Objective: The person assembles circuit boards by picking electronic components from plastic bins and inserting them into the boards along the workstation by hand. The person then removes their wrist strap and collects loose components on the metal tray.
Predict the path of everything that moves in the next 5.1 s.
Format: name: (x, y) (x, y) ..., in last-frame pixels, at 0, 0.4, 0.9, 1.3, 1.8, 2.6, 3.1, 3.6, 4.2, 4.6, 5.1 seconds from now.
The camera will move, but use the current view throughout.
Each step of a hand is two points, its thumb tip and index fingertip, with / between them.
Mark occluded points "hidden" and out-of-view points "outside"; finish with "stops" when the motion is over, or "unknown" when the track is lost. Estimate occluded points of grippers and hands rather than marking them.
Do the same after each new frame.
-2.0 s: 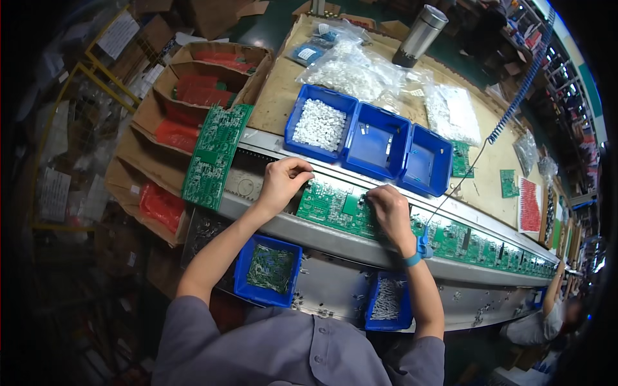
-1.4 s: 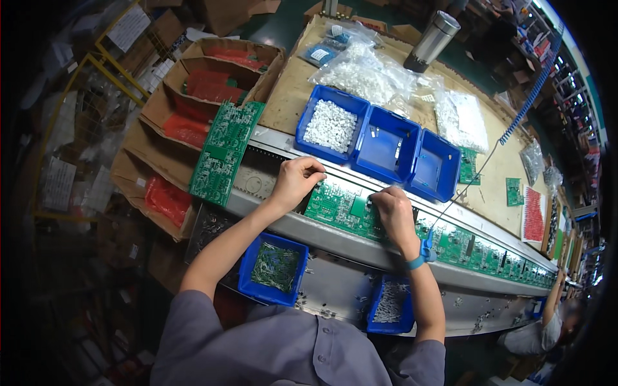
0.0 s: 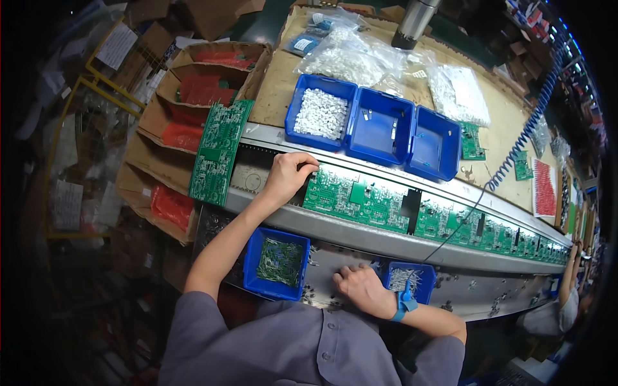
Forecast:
small black component: hidden (336, 275) (342, 272) (350, 271) (397, 216) (381, 195) (381, 194) hidden hidden hidden hidden
small black component: hidden hidden hidden hidden hidden hidden (358, 248) (331, 176) (333, 179) hidden hidden
small black component: hidden hidden hidden hidden hidden hidden hidden hidden (335, 279) (357, 264) (377, 196)
left hand: (314, 167)/(315, 164) (315, 166)/(315, 164) (313, 166)/(314, 164) (315, 165)/(316, 164) (352, 239)/(354, 234) (351, 279)/(350, 277) (345, 259)/(350, 256) (322, 184)/(327, 175) (323, 182)/(329, 175) (335, 201)/(340, 194) (340, 279)/(340, 275)
right hand: (345, 285)/(343, 281) (346, 281)/(344, 278) (349, 279)/(349, 276) (357, 278)/(356, 275) (403, 221)/(399, 214) (388, 201)/(383, 195) (386, 199)/(385, 195) (338, 304)/(337, 298) (344, 282)/(343, 279) (360, 275)/(360, 267) (386, 206)/(379, 199)

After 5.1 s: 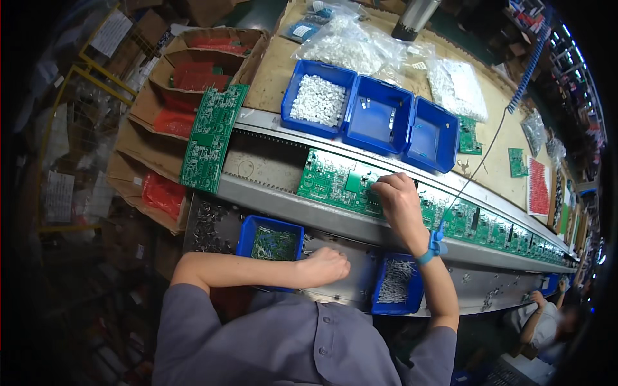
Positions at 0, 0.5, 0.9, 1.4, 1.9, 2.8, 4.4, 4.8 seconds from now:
small black component: hidden hidden (348, 242) (325, 177) (330, 167) (332, 166) hidden hidden
left hand: (334, 270)/(333, 265) (334, 264)/(337, 260) (337, 247)/(342, 239) (321, 180)/(324, 178) (320, 171)/(326, 166) (321, 170)/(328, 167) (332, 267)/(334, 264) (328, 247)/(329, 242)
right hand: (382, 195)/(375, 188) (380, 190)/(374, 186) (379, 190)/(374, 187) (378, 192)/(374, 187) (376, 189)/(378, 182) (337, 280)/(332, 275) (384, 188)/(380, 184) (367, 224)/(362, 215)

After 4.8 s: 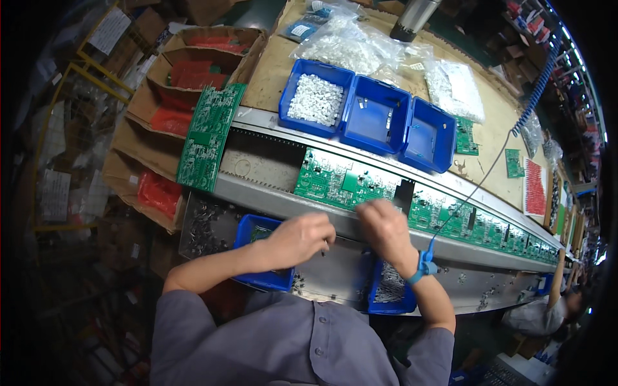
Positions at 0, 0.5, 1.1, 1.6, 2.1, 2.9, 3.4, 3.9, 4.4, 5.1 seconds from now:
small black component: (325, 249) (350, 190) (372, 181) (378, 181) (376, 180) hidden hidden hidden hidden hidden
small black component: hidden hidden (334, 258) (346, 257) (386, 228) (393, 192) (327, 169) (326, 166) (319, 164) hidden
small black component: hidden hidden hidden hidden hidden hidden hidden hidden (320, 226) (317, 164)
left hand: (325, 246)/(326, 241) (344, 193)/(347, 187) (361, 184)/(363, 183) (363, 185)/(365, 185) (363, 185)/(365, 185) (360, 209)/(366, 205) (328, 259)/(328, 256) (331, 264)/(331, 260) (314, 232)/(314, 226) (310, 167)/(314, 163)
right hand: (365, 224)/(359, 214) (308, 286)/(304, 282) (342, 267)/(340, 261) (356, 268)/(350, 258) (390, 236)/(387, 228) (396, 196)/(396, 190) (335, 173)/(331, 167) (333, 171)/(329, 166) (329, 174)/(323, 166) (397, 288)/(398, 283)

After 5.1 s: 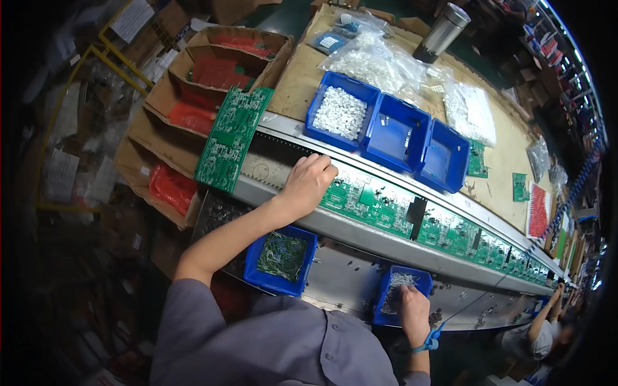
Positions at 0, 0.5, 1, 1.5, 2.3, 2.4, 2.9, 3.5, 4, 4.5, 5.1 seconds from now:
gray leaded resistor: hidden hidden (396, 287) (404, 281) (390, 215) (388, 215) (388, 215) (387, 219) (385, 220) hidden hidden
green leaded resistor: hidden hidden hidden hidden hidden hidden (291, 250) (311, 243) (377, 213) (383, 214) (383, 215)
left hand: (328, 178)/(332, 174) (326, 179)/(330, 178) (327, 175)/(329, 176) (326, 186)/(330, 179) (285, 258)/(284, 255) (286, 257)/(285, 253) (287, 254)/(289, 251) (306, 243)/(307, 239) (372, 214)/(373, 209) (381, 215)/(381, 212) (379, 215)/(378, 212)
right hand: (400, 300)/(401, 296) (400, 297)/(399, 295) (398, 289)/(400, 287) (405, 285)/(407, 280) (394, 218)/(393, 211) (392, 218)/(391, 211) (390, 217)/(390, 211) (390, 221)/(390, 216) (389, 223)/(387, 218) (399, 271)/(399, 266) (395, 298)/(394, 296)

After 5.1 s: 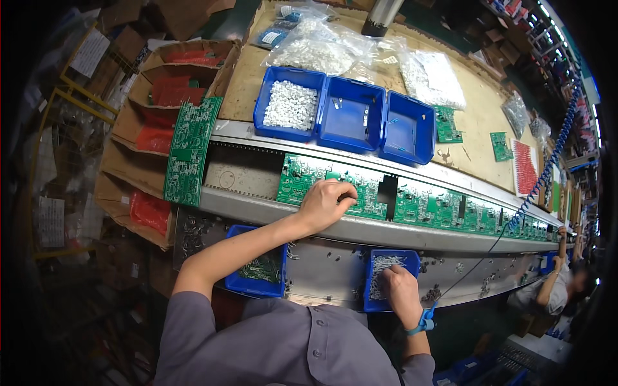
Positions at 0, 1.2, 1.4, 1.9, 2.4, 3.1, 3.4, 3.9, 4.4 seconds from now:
gray leaded resistor: hidden (375, 246) (340, 214) (304, 187) (304, 186) (305, 186) (304, 191) (303, 192) hidden
green leaded resistor: hidden hidden hidden hidden (269, 252) (283, 190) (288, 186) (290, 184) (298, 188)
left hand: (352, 200)/(350, 198) (263, 268)/(263, 258) (261, 263)/(265, 259) (259, 259)/(263, 255) (262, 259)/(264, 256) (279, 194)/(281, 185) (284, 187)/(283, 183) (287, 186)/(285, 182) (292, 188)/(293, 185)
right hand: (387, 282)/(385, 280) (380, 247)/(376, 239) (351, 216)/(341, 209) (308, 189)/(304, 184) (307, 186)/(305, 182) (309, 188)/(306, 183) (310, 192)/(306, 187) (310, 194)/(305, 189) (369, 218)/(367, 206)

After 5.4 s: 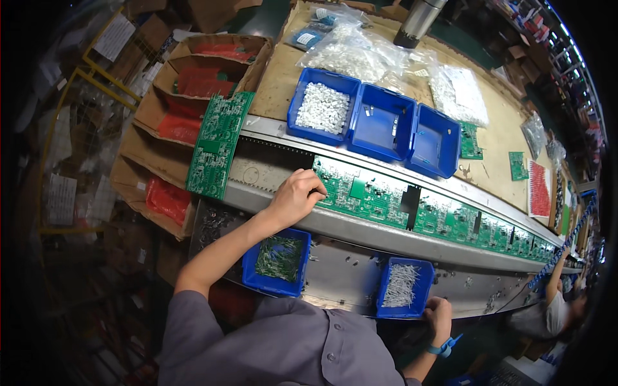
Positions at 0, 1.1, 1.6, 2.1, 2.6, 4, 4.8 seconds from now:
small black diode: (428, 309) (409, 220) (402, 216) (402, 217) (401, 216) (400, 216) (397, 222)
small black diode: hidden hidden (232, 252) (234, 242) (336, 203) (354, 200) (359, 207)
left hand: (320, 194)/(320, 192) (229, 255)/(231, 245) (230, 254)/(226, 246) (230, 246)/(229, 239) (327, 204)/(331, 201) (340, 206)/(349, 202) (350, 209)/(355, 204)
right hand: (424, 311)/(426, 306) (413, 223)/(413, 217) (405, 219)/(406, 213) (405, 219)/(407, 214) (405, 218)/(405, 213) (404, 218)/(404, 213) (401, 224)/(401, 218)

